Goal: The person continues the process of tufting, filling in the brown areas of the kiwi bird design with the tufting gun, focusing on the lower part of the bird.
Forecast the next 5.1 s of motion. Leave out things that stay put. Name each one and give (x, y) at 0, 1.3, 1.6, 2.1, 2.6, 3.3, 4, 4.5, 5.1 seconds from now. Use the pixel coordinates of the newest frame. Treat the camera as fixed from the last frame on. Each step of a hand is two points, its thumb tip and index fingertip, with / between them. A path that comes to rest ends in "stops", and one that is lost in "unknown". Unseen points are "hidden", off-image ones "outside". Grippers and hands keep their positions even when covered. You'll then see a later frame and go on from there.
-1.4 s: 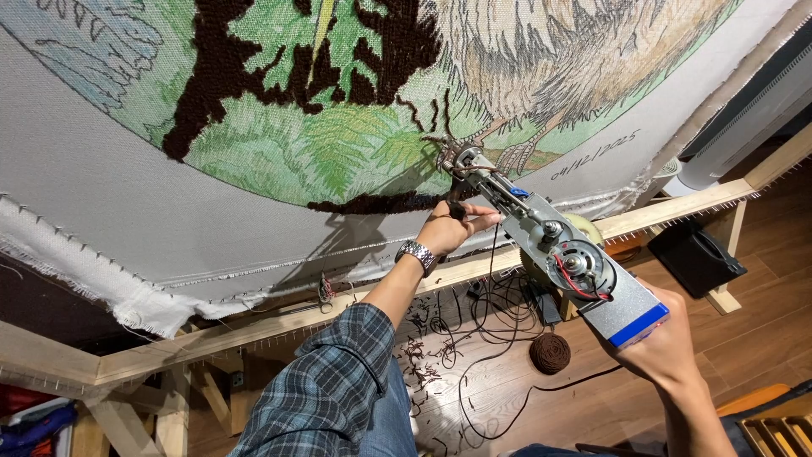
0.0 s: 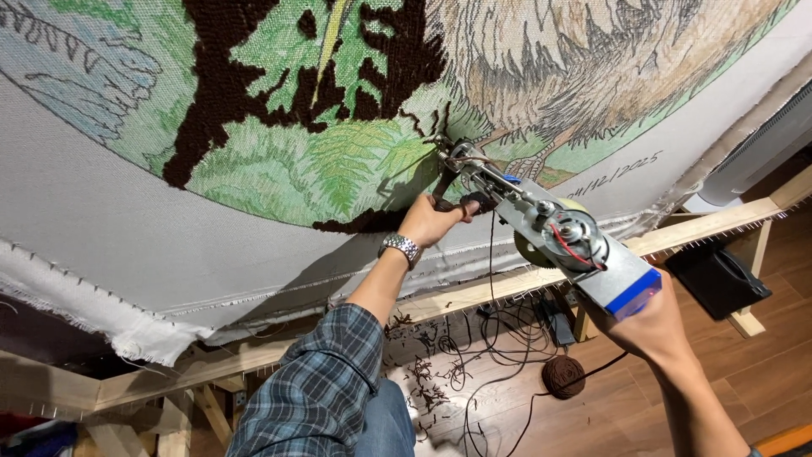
silver and blue tufting gun: (552, 231) (630, 305) (631, 310) (619, 310) (622, 305) (612, 295) (570, 280) (561, 273) (521, 244)
left hand: (478, 214)/(465, 230) (424, 141)/(387, 158) (449, 158)/(402, 170) (509, 287)/(510, 255) (511, 297)/(518, 284) (508, 303)/(490, 316) (495, 259)/(476, 263) (488, 251)/(469, 253) (459, 235)/(444, 236)
right hand: (590, 309)/(613, 300) (649, 381)/(647, 365) (647, 382)/(642, 363) (639, 389)/(645, 356) (640, 389)/(643, 384) (628, 374)/(638, 379) (571, 352)/(584, 341) (560, 341)/(571, 335) (511, 321)/(512, 319)

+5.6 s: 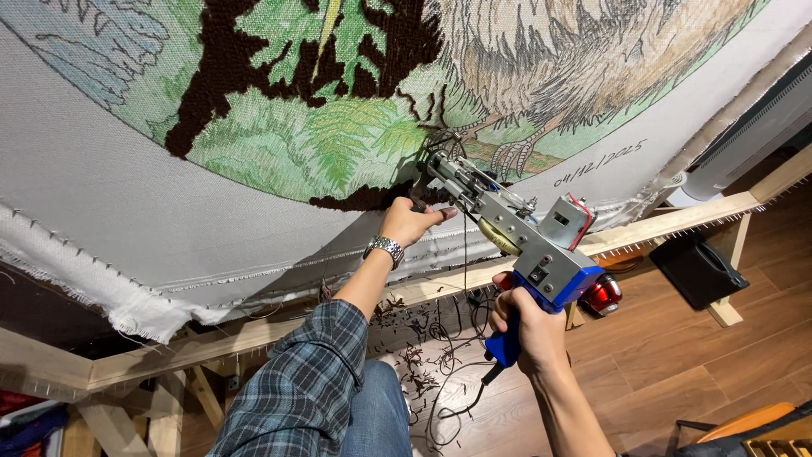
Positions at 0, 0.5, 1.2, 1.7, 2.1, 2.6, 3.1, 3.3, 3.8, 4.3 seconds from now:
silver and blue tufting gun: (516, 230) (522, 222) (540, 237) (595, 282) (644, 307) (640, 311) (630, 301) (607, 290) (621, 287) (617, 284)
left hand: (452, 218)/(436, 224) (455, 213)/(438, 222) (477, 224)/(472, 208) (514, 237)/(486, 215) (548, 267)/(541, 275) (550, 277)/(542, 273) (538, 272)/(526, 275) (496, 274)/(513, 275) (452, 176)/(450, 174) (451, 153)/(449, 152)
right hand: (502, 296)/(495, 281) (509, 291)/(501, 275) (537, 305)/(547, 316) (601, 357)/(600, 356) (646, 398)/(637, 372) (647, 400)/(631, 375) (641, 391)/(622, 366) (617, 378)/(597, 356) (624, 370)/(627, 364) (624, 365)/(613, 342)

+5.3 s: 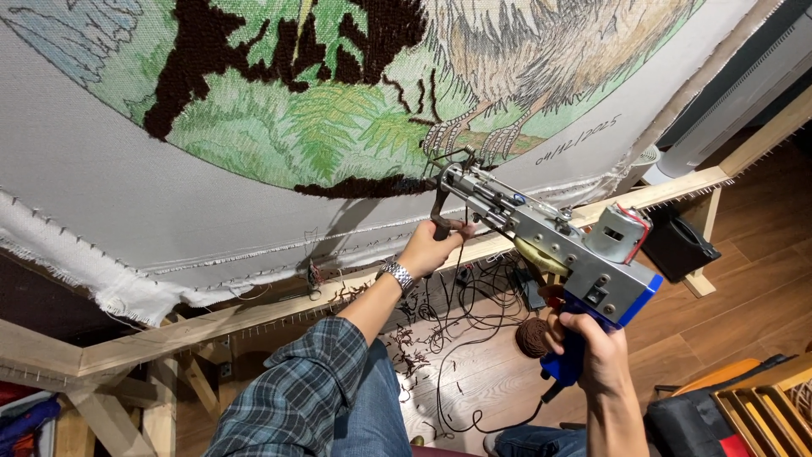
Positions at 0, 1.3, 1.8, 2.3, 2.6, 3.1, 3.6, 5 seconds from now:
silver and blue tufting gun: (554, 246) (512, 208) (499, 201) (503, 196) (511, 198) (568, 234) (605, 243) (572, 256)
left hand: (470, 232)/(472, 231) (456, 206)/(448, 200) (444, 189)/(432, 181) (449, 184)/(435, 174) (452, 186)/(439, 172) (493, 210)/(487, 210) (426, 152)/(415, 149) (492, 232)/(470, 215)
right hand: (562, 316)/(572, 312) (515, 276)/(520, 277) (503, 273)/(504, 275) (502, 262)/(504, 266) (509, 266)/(514, 267) (562, 302)/(573, 306) (607, 321)/(610, 313) (588, 334)/(565, 308)

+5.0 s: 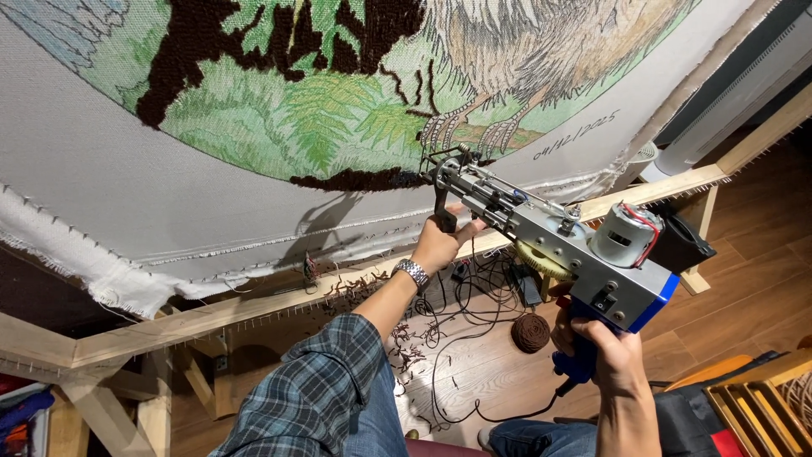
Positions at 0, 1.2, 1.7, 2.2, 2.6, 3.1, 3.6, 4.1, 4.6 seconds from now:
silver and blue tufting gun: (561, 246) (568, 248) (545, 241) (534, 230) (517, 210) (493, 196) (489, 197) (497, 194) (499, 190)
left hand: (483, 222)/(462, 207) (467, 253)/(466, 250) (478, 234)/(460, 227) (470, 229)/(455, 217) (462, 220)/(448, 207) (436, 196)/(427, 188) (415, 182)/(404, 197) (416, 177)/(408, 199) (418, 172)/(410, 196)
right hand: (574, 321)/(553, 297) (582, 328)/(567, 302) (557, 312)/(551, 295) (546, 299)/(533, 279) (526, 283)/(527, 277) (498, 250)/(503, 257) (495, 260)/(496, 262) (497, 254)/(499, 259) (499, 251)/(501, 256)

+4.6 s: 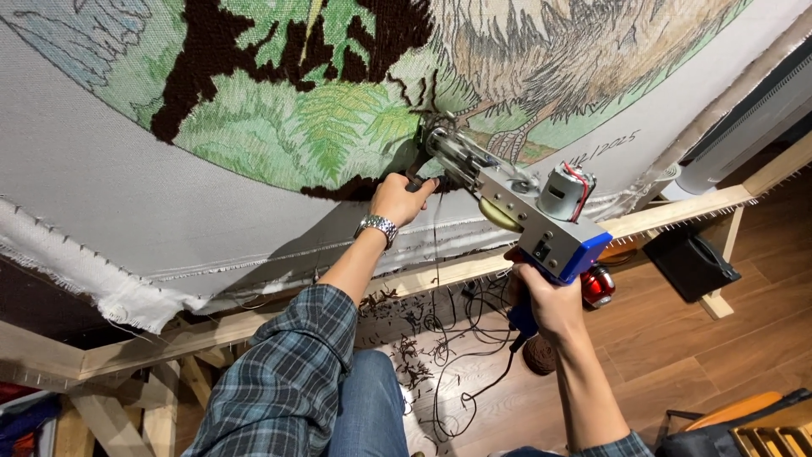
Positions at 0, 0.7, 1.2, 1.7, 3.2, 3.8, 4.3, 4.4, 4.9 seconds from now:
silver and blue tufting gun: (516, 207) (572, 264) (525, 296) (369, 329) (398, 305) (528, 298) (592, 321) (598, 322) (591, 287)
left hand: (435, 187)/(426, 211) (498, 230)/(495, 252) (432, 272)/(444, 263) (293, 364)/(300, 367) (326, 339)/(327, 371) (442, 300)/(416, 329) (487, 314)/(496, 305) (503, 304)/(502, 304) (516, 245)/(506, 265)
right hand: (516, 269)/(518, 275) (578, 331)/(590, 326) (559, 380)/(551, 341) (455, 187)/(442, 171) (438, 358)/(435, 308) (548, 348)/(557, 331) (605, 378)/(617, 384) (604, 387)/(622, 383) (587, 360)/(599, 347)

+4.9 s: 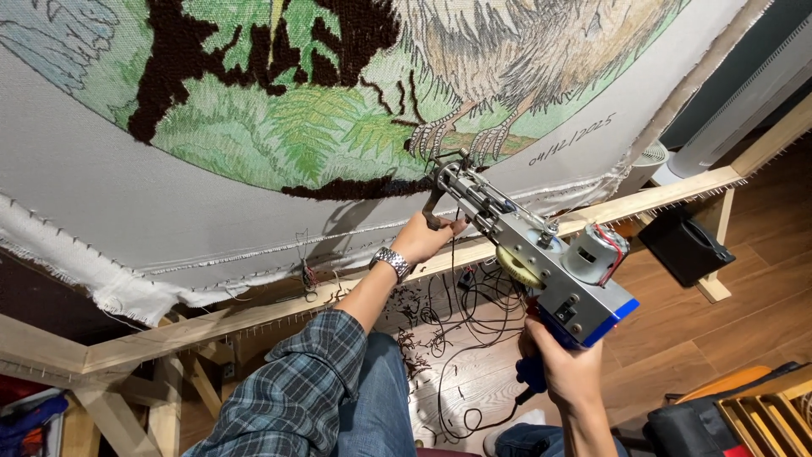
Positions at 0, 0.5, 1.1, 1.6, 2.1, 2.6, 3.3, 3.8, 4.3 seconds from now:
silver and blue tufting gun: (535, 254) (516, 242) (490, 223) (500, 215) (499, 208) (501, 207) (541, 237) (567, 254) (548, 254)
left hand: (468, 219)/(461, 239) (451, 212)/(450, 226) (445, 196)/(440, 199) (432, 194)/(425, 196) (432, 188)/(424, 186) (433, 186)/(425, 181) (474, 214)/(474, 229) (488, 240)/(480, 249) (465, 240)/(476, 237)
right hand: (530, 321)/(542, 309) (509, 302)/(513, 296) (485, 290)/(514, 263) (478, 268)/(476, 263) (478, 267)/(475, 263) (481, 262)/(478, 257) (529, 305)/(545, 314) (556, 321)/(567, 335) (545, 319)/(547, 305)

